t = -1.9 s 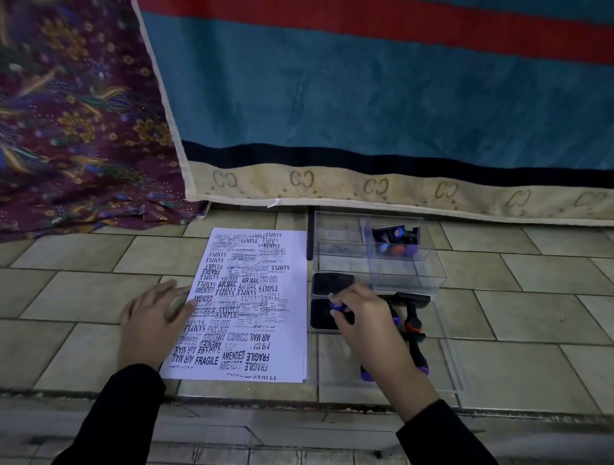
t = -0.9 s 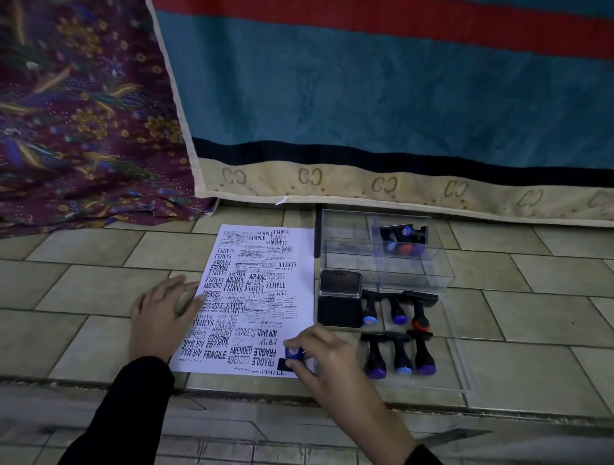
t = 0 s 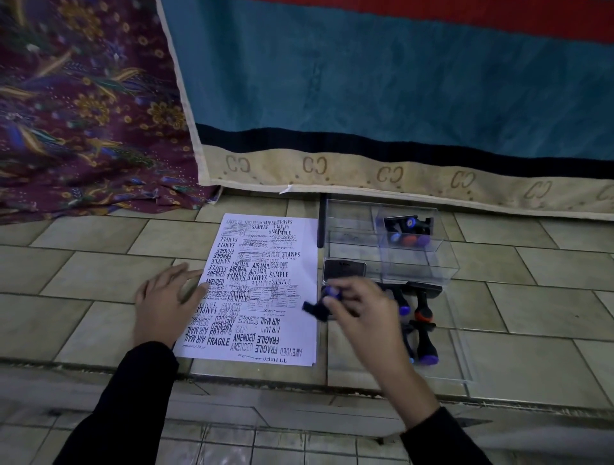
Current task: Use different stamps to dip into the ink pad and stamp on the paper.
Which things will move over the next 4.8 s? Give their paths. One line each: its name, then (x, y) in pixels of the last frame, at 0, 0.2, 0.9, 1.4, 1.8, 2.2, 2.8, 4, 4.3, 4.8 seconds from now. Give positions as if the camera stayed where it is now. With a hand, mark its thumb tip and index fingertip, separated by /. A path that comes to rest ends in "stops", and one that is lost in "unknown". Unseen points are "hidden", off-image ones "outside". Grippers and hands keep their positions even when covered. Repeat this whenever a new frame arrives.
black stamp with indigo cap: (323, 302) (360, 284) (340, 299) (342, 298) (292, 336) (291, 338) (293, 329) (412, 344) stops
right hand: (328, 299)/(327, 284) (361, 285)/(363, 267) (339, 306)/(335, 292) (339, 298)/(335, 285) (285, 335)/(283, 323) (286, 337)/(281, 324) (292, 322)/(284, 311) (417, 364)/(410, 357) (420, 370)/(410, 365) (399, 214)/(396, 215)

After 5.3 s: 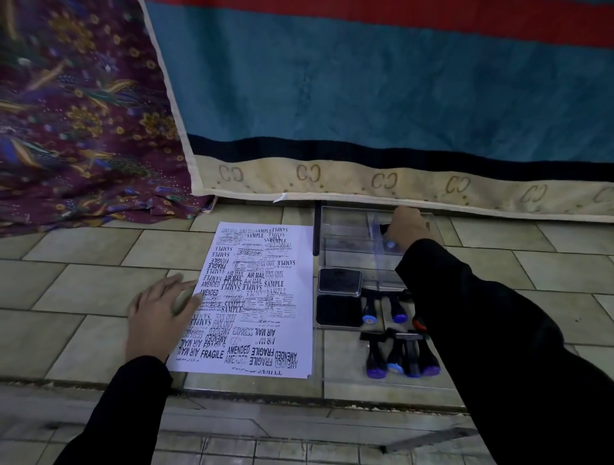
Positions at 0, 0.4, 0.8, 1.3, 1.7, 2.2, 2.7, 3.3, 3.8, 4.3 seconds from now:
black stamp with light blue cap: (400, 230) (399, 230) (395, 216) (350, 283) (344, 301) (342, 299) (287, 338) (284, 342) (331, 297) (339, 304)
right hand: (394, 231)/(399, 227) (382, 230)/(399, 228) (401, 216)/(402, 208) (358, 286)/(346, 269) (346, 302)/(330, 284) (340, 299)/(333, 284) (286, 334)/(281, 320) (280, 340)/(275, 328) (329, 298)/(326, 284) (337, 306)/(334, 292)

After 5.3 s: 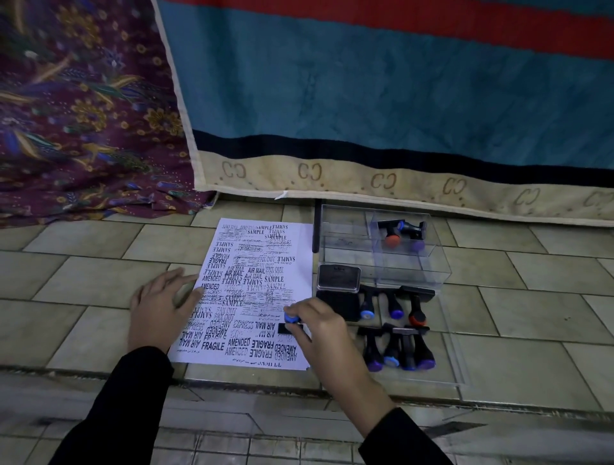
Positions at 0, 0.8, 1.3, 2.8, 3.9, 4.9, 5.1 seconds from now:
black stamp with light blue cap: (290, 323) (286, 324) (392, 295) hidden (441, 334) stops
wide black stamp with red knob: (391, 232) (391, 232) (391, 232) (392, 232) (391, 233) (343, 292) (344, 295)
right hand: (289, 322)/(285, 308) (295, 335)/(281, 319) (390, 304)/(392, 284) (393, 226)/(399, 227) (395, 228)/(408, 219) (334, 290)/(339, 273) (336, 294)/(339, 275)

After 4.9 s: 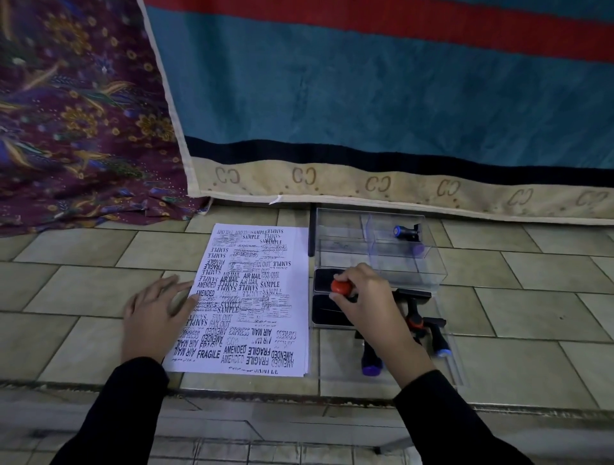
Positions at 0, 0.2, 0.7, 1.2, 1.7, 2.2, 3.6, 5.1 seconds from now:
wide black stamp with red knob: (340, 296) (340, 300) (295, 313) (287, 312) (285, 317) (345, 278) (338, 298) (283, 294)
right hand: (331, 294)/(335, 277) (332, 299)/(335, 280) (288, 311)/(289, 293) (279, 310)/(281, 294) (277, 317)/(280, 302) (345, 274)/(350, 255) (332, 294)/(334, 276) (275, 290)/(279, 278)

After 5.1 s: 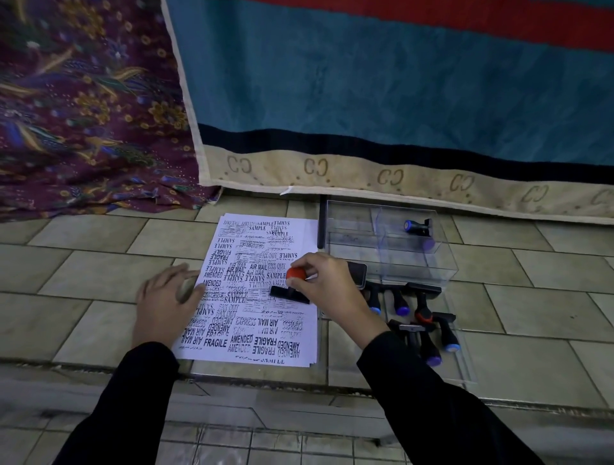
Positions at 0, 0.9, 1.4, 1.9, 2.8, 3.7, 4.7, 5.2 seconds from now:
wide black stamp with red knob: (293, 285) (293, 288) (292, 289) (292, 285) (425, 315) (421, 325) stops
black stamp with dark blue cap: (417, 227) (417, 227) (417, 227) (417, 227) (417, 227) (417, 227) (410, 225) (412, 207)
right hand: (286, 280)/(289, 268) (284, 286)/(285, 271) (284, 283)/(285, 272) (284, 273)/(288, 266) (418, 339)/(421, 313) (419, 357)/(417, 331) (411, 223)/(404, 215) (407, 205)/(407, 194)

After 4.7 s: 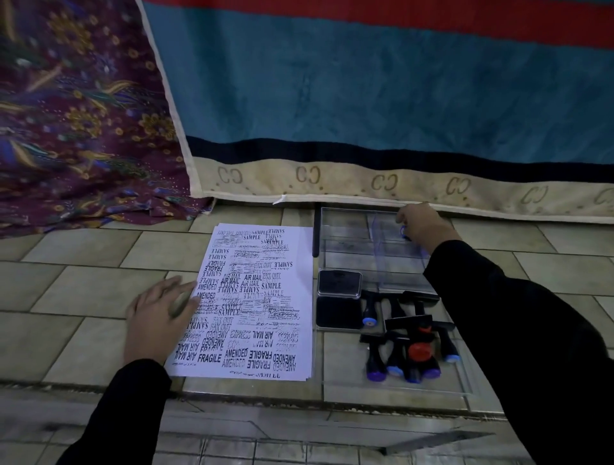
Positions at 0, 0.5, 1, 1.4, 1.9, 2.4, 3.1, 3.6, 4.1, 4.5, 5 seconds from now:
black stamp with dark blue cap: (407, 231) (407, 213) (353, 289) (341, 300) (345, 304) (337, 292) (295, 288) (295, 294) (349, 268) (342, 301) (342, 304)
right hand: (408, 228)/(401, 221) (402, 211)/(402, 200) (352, 286)/(348, 280) (334, 300)/(330, 283) (341, 306)/(334, 292) (331, 295)/(326, 278) (296, 283)/(289, 270) (295, 290)/(291, 278) (349, 265)/(347, 252) (339, 304)/(333, 290) (339, 305)/(335, 295)

